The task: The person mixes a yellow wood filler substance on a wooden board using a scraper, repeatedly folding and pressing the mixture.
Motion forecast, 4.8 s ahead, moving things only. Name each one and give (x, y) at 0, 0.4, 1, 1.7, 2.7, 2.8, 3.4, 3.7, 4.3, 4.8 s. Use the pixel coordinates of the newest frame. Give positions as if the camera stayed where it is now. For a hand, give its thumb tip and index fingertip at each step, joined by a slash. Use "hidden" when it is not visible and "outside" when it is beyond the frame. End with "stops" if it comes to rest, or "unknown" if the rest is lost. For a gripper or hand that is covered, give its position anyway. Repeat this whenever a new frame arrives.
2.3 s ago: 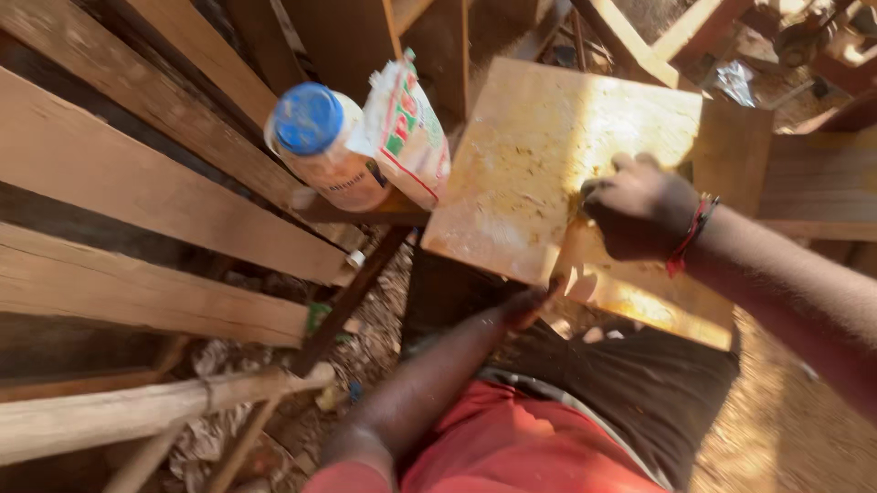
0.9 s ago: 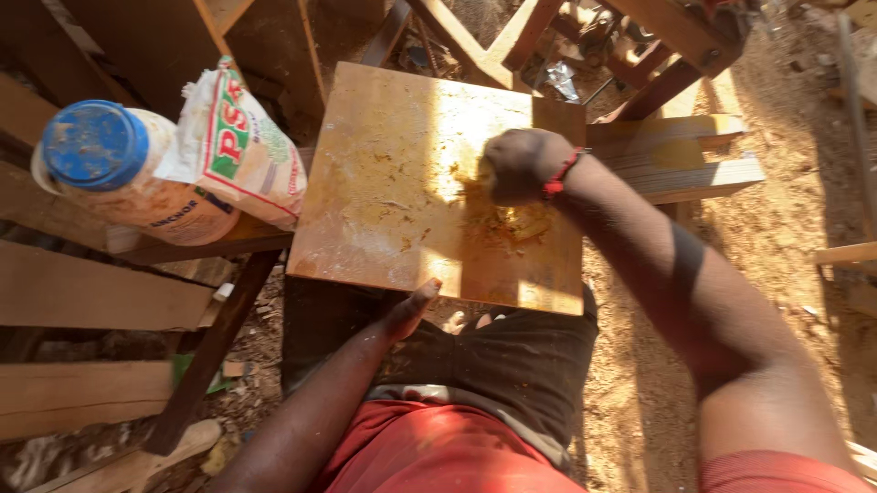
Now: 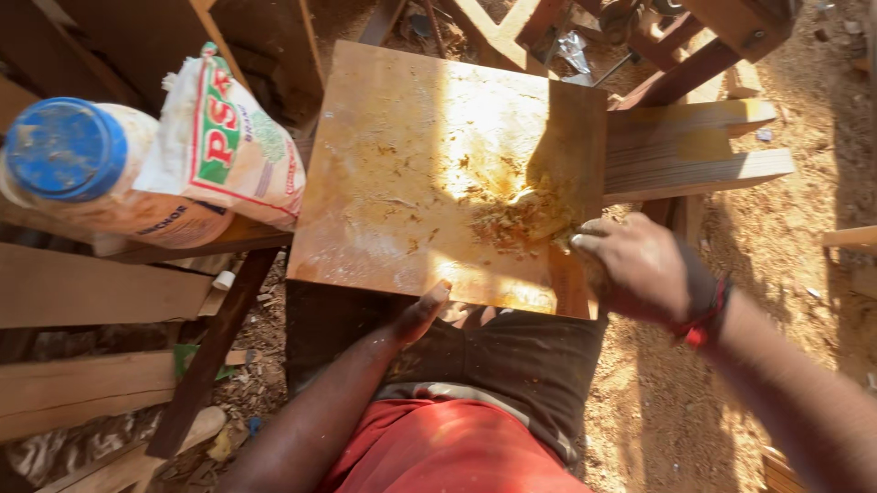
small metal scraper: (570, 238) (552, 204) (552, 205) (547, 208) (499, 214) (502, 207) (568, 210) (551, 191) (563, 238) (554, 210)
lump of yellow wood filler: (518, 214) (523, 201) (516, 202) (504, 197) (487, 215) (488, 210) (523, 210) (517, 206) (521, 225) (519, 209)
right hand: (598, 266)/(577, 238) (573, 240)/(559, 209) (582, 235)/(561, 212) (568, 231)/(545, 212) (524, 234)/(520, 229) (526, 231)/(516, 222) (583, 233)/(579, 229) (572, 212)/(552, 208) (581, 239)/(575, 239) (550, 217)/(544, 208)

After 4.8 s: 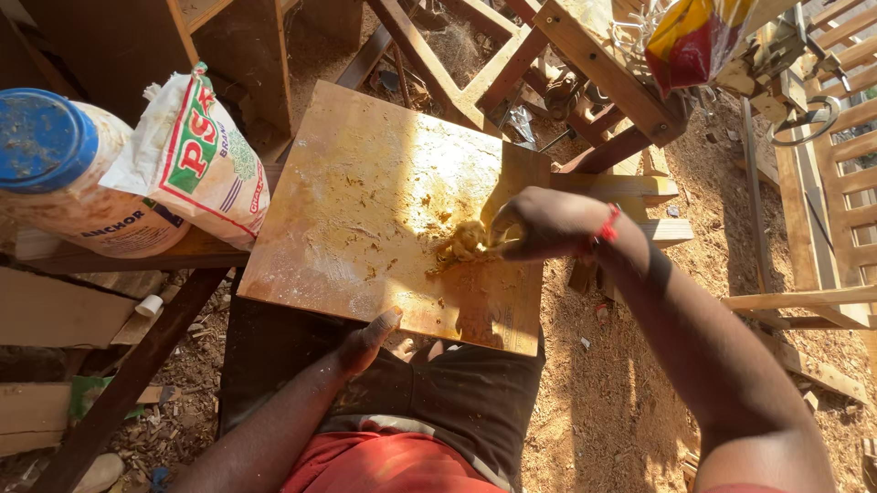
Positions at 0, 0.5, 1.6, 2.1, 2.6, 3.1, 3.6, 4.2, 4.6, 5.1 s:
small metal scraper: (499, 244) (470, 243) (496, 260) (431, 242) (492, 253) (503, 260) (481, 235) (471, 244) (492, 239) (519, 264)
lump of yellow wood filler: (467, 242) (423, 248) (459, 257) (424, 257) (452, 246) (476, 255) (462, 249) (459, 248) (455, 234) (466, 246)
left hand: (390, 315)/(403, 313) (383, 316)/(396, 310) (384, 306)/(392, 299) (387, 311)/(392, 291) (379, 312)/(392, 305) (382, 309)/(390, 298) (387, 317)/(396, 306) (387, 318)/(395, 309) (387, 324)/(391, 311) (386, 315)/(395, 302)
right hand: (496, 251)/(490, 242) (488, 260)/(474, 246) (521, 283)/(500, 262) (453, 252)/(441, 243) (514, 287)/(495, 272) (523, 275)/(512, 263) (498, 239)/(509, 245) (481, 246)/(465, 236) (510, 269)/(492, 260) (534, 278)/(512, 264)

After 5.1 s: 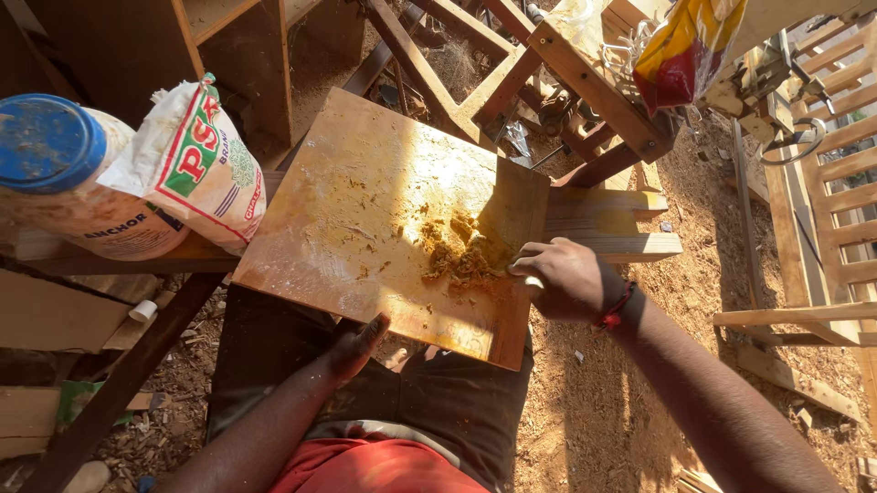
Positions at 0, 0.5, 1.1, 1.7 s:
small metal scraper: (515, 270) (502, 256) (540, 256) (336, 365)
lump of yellow wood filler: (463, 251) (458, 245) (436, 251) (436, 251)
left hand: (383, 318)/(392, 307) (383, 340)/(386, 329) (354, 339)/(352, 325) (82, 152)/outside
right hand: (530, 284)/(508, 270) (515, 286)/(510, 258) (558, 290)/(548, 258) (380, 402)/(354, 367)

